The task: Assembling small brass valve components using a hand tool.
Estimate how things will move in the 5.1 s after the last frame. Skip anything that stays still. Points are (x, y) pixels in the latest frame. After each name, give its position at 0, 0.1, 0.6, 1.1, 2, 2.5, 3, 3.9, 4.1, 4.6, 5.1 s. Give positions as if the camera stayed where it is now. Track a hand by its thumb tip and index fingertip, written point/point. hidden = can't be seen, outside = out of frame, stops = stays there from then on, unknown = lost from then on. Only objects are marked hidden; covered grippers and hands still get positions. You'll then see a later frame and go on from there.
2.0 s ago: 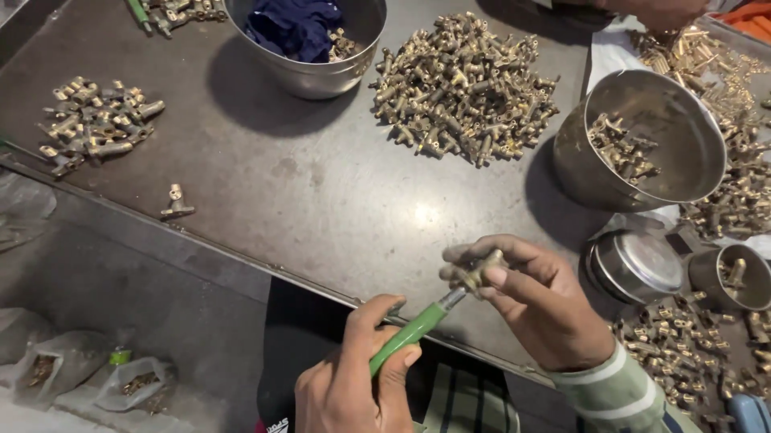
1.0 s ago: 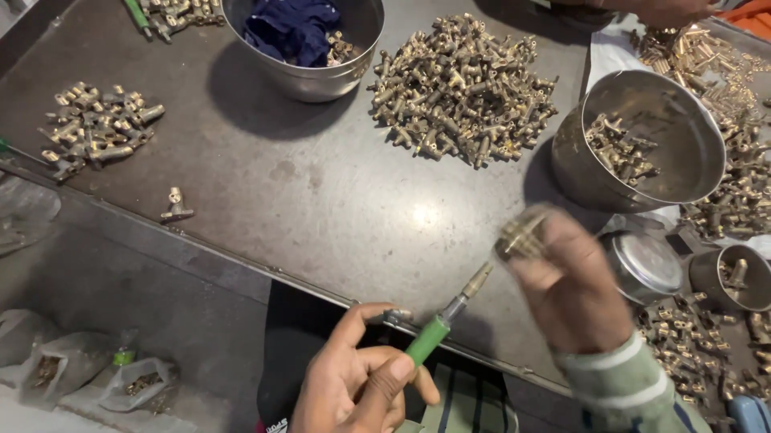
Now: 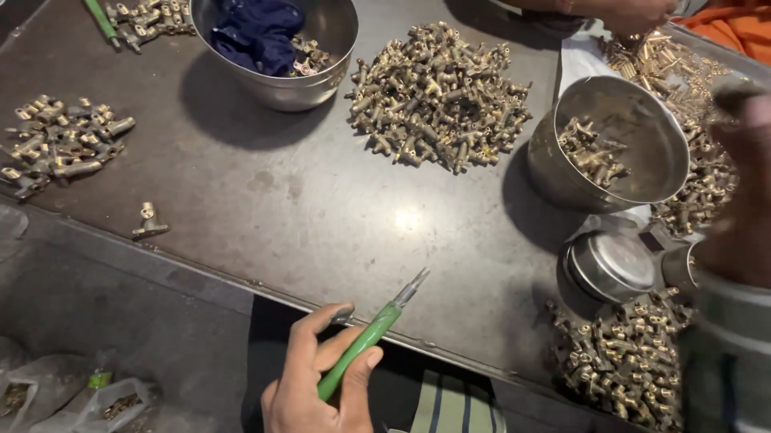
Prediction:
green-handled hand tool: (372, 333) (361, 342) (303, 351) (320, 336) (318, 369) (393, 355) (350, 368) (497, 366) (491, 375) (490, 372) (384, 320)
small brass valve: hidden hidden (422, 155) (419, 213) (350, 324) (425, 305) (385, 321) hidden hidden hidden (449, 303)
left hand: (369, 350)/(343, 310) (357, 354)/(331, 317) (297, 363)/(263, 334) (316, 354)/(282, 317) (309, 380)/(281, 341) (378, 370)/(352, 318) (332, 379)/(304, 337) (406, 375)/(381, 293) (400, 365)/(402, 286) (399, 363)/(411, 297) (367, 341)/(348, 306)
right hand: (705, 144)/(702, 138) (615, 154)/(614, 155) (412, 160)/(422, 153) (430, 205)/(426, 198) (439, 265)/(425, 260) (420, 303)/(403, 280) (404, 306)/(392, 287) (476, 330)/(452, 309) (474, 347)/(446, 325) (473, 338)/(445, 319) (451, 285)/(431, 270)

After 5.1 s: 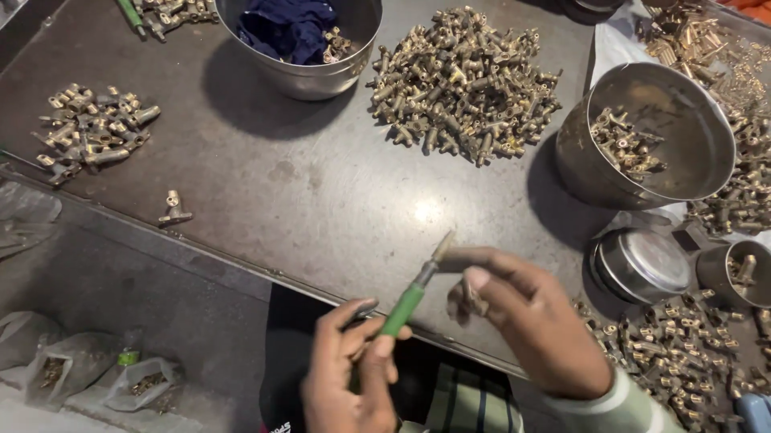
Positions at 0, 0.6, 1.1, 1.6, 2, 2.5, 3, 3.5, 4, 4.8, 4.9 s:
green-handled hand tool: (401, 313) (412, 325) (406, 344) (413, 318) (412, 326) (409, 335) (412, 328) (431, 338) (404, 319) (381, 309) (374, 314)
small brass valve: (469, 298) (483, 277) (483, 290) (478, 267) (474, 271) (484, 289) (476, 277) (487, 281) (463, 276) hidden hidden
left hand: (384, 333)/(365, 297) (385, 337)/(379, 309) (387, 355)/(368, 313) (399, 347)/(374, 298) (401, 343)/(389, 303) (401, 351)/(386, 314) (403, 338)/(378, 302) (412, 360)/(404, 316) (380, 351)/(391, 326) (383, 324)/(347, 288) (375, 328)/(341, 296)
right hand: (472, 280)/(450, 264) (503, 272)/(474, 248) (502, 285)/(483, 256) (492, 271)/(477, 255) (493, 268)/(478, 259) (511, 268)/(478, 274) (499, 275)/(481, 262) (505, 281)/(486, 262) (481, 275)/(461, 267) (502, 173)/(508, 163) (479, 166)/(491, 151)

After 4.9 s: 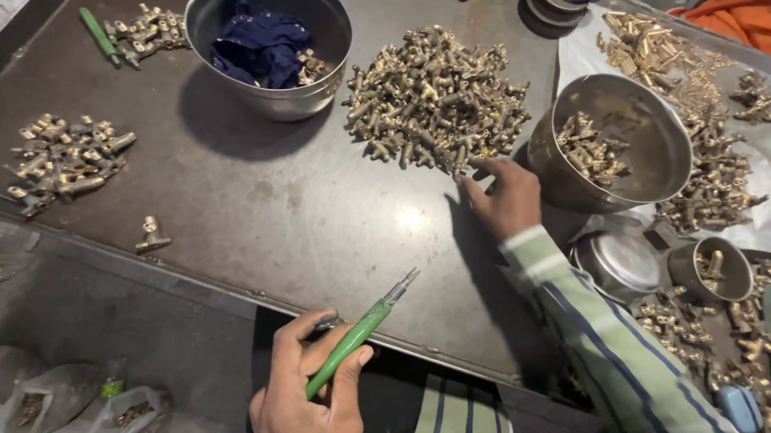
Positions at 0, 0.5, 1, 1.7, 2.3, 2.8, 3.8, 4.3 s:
green-handled hand tool: (361, 332) (369, 334) (373, 333) (370, 365) (374, 360) (473, 373) (501, 378) (368, 339)
small brass valve: hidden (481, 183) (463, 241) (417, 313) (397, 297) hidden hidden (451, 289)
left hand: (363, 346)/(327, 316) (372, 347)/(339, 311) (371, 346)/(343, 307) (364, 380)/(350, 330) (362, 372)/(335, 335) (416, 384)/(380, 310) (394, 376)/(424, 316) (348, 356)/(333, 324)
right hand: (460, 179)/(471, 164) (466, 182)/(476, 167) (480, 238)/(473, 236) (401, 307)/(410, 321) (418, 290)/(404, 282) (462, 333)/(439, 317) (488, 342)/(457, 324) (467, 278)/(437, 265)

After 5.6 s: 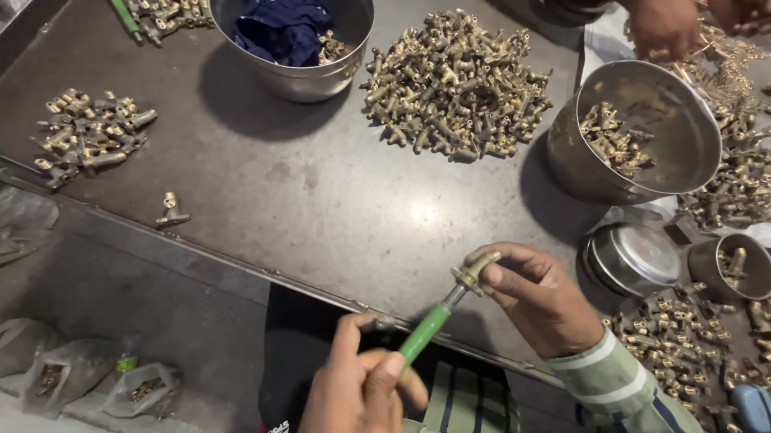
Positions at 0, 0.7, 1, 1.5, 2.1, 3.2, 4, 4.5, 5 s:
green-handled hand tool: (424, 332) (411, 324) (405, 333) (401, 328) (384, 312) (392, 323) (346, 348) (437, 355) (511, 373)
small brass valve: (475, 271) (525, 227) (484, 277) (489, 283) hidden hidden hidden hidden hidden
small brass valve: hidden hidden hidden hidden hidden (441, 254) (388, 289) hidden hidden
left hand: (400, 359)/(385, 315) (397, 339)/(383, 307) (395, 333)/(376, 305) (388, 338)/(365, 287) (375, 329)/(346, 290) (391, 345)/(376, 289) (342, 358)/(315, 340) (417, 362)/(378, 298) (398, 357)/(421, 286)
right hand: (495, 274)/(476, 262) (544, 229)/(517, 226) (514, 274)/(484, 267) (504, 287)/(495, 268) (477, 149)/(486, 145) (452, 286)/(449, 265) (396, 281)/(387, 264) (453, 327)/(427, 314) (488, 342)/(463, 313)

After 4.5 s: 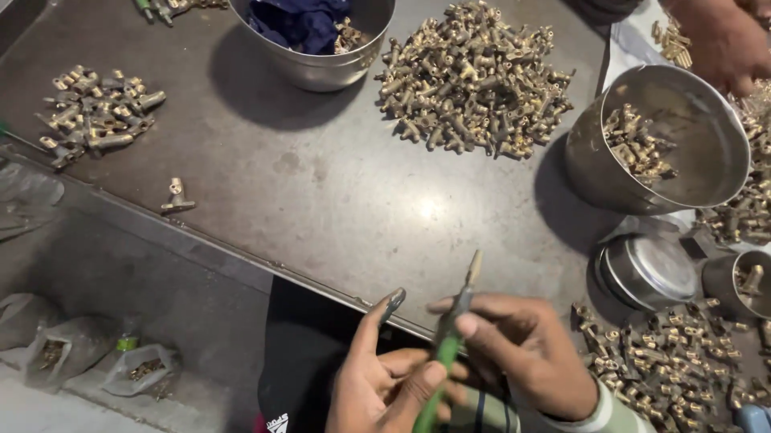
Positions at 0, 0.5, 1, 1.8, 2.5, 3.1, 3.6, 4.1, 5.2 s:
green-handled hand tool: (446, 354) (521, 377) (521, 369) (411, 321) (405, 340) (417, 326) (419, 325) (408, 311) (406, 338)
small brass valve: hidden hidden hidden (490, 256) (485, 298) (481, 269) (521, 234) (467, 267) (489, 288)
left hand: (425, 360)/(386, 292) (407, 355)/(436, 284) (388, 349)/(448, 289) (387, 339)/(373, 313) (385, 362)/(370, 322) (406, 343)/(376, 306) (404, 339)/(395, 311) (392, 334)/(382, 315) (398, 352)/(382, 309)
right hand: (464, 327)/(437, 312) (499, 344)/(473, 313) (504, 331)/(470, 310) (520, 247)/(493, 237) (510, 286)/(488, 257) (502, 268)/(484, 255) (540, 233)/(517, 225) (493, 266)/(468, 266) (512, 269)/(475, 267)

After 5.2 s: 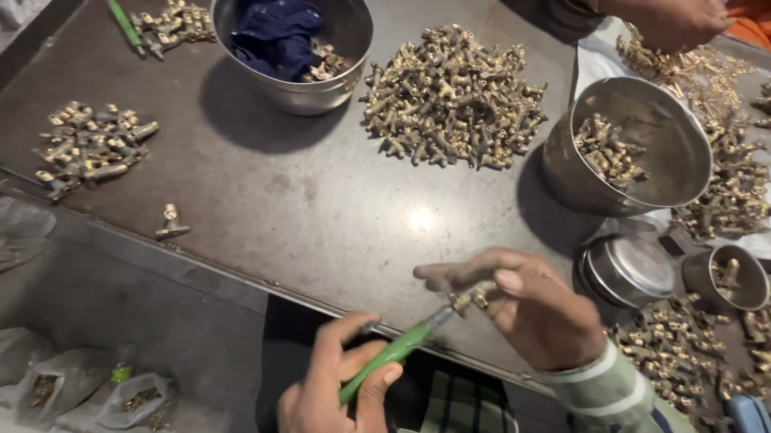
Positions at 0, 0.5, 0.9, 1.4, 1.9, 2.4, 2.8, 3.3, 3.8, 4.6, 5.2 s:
green-handled hand tool: (398, 350) (395, 327) (395, 326) (389, 314) (382, 301) (373, 285) (323, 310) (345, 358) (580, 228) (373, 287) (428, 288)
small brass valve: (471, 296) (557, 221) hidden hidden hidden (445, 251) (400, 263) (414, 317) (639, 182) hidden hidden
small brass valve: hidden hidden hidden hidden hidden hidden hidden hidden hidden (501, 172) (477, 249)
left hand: (391, 364)/(374, 322) (395, 341)/(372, 296) (394, 333)/(364, 295) unknown
right hand: (492, 277)/(457, 276) (577, 224)/(562, 214) (610, 200)/(602, 193) (606, 147)/(607, 135) (607, 157)/(602, 140) (460, 258)/(447, 241) (424, 291)/(414, 265) (439, 321)/(432, 300) (587, 319)/(559, 315) (495, 166)/(505, 158) (495, 251)/(488, 236)

